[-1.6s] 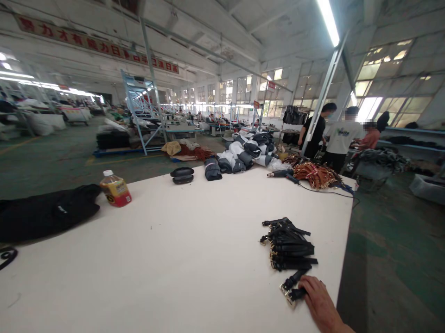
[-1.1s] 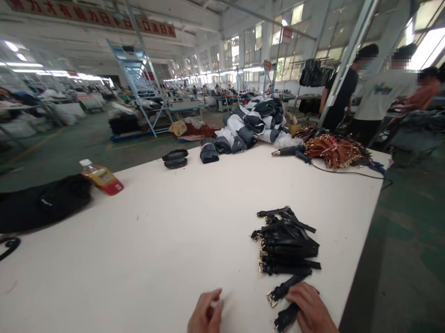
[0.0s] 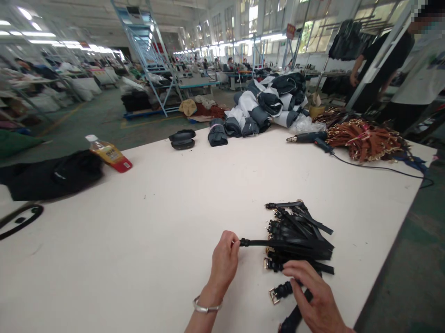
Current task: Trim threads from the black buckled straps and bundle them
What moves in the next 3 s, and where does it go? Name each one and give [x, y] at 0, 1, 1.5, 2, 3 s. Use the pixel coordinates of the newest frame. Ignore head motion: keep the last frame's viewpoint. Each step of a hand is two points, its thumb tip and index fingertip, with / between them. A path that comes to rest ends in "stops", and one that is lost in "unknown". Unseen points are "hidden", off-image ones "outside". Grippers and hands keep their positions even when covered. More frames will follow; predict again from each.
black buckled strap: [263, 243] outside outside outside outside
left hand: [242, 240]/[241, 246] outside outside outside outside
right hand: [294, 285]/[284, 278] outside outside outside outside

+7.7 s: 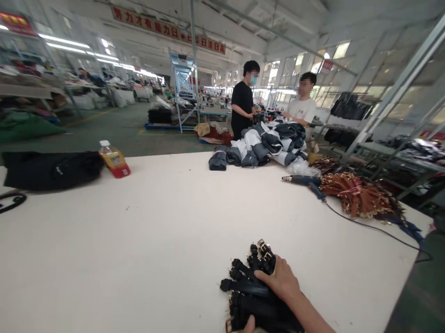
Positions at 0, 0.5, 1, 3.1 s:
bunch of black buckled straps: [256, 294] [270, 288] [279, 290] [264, 311]
right hand: [260, 272]/[272, 260] [283, 286]/[280, 255] [285, 284]/[280, 254] [267, 322]/[267, 294]

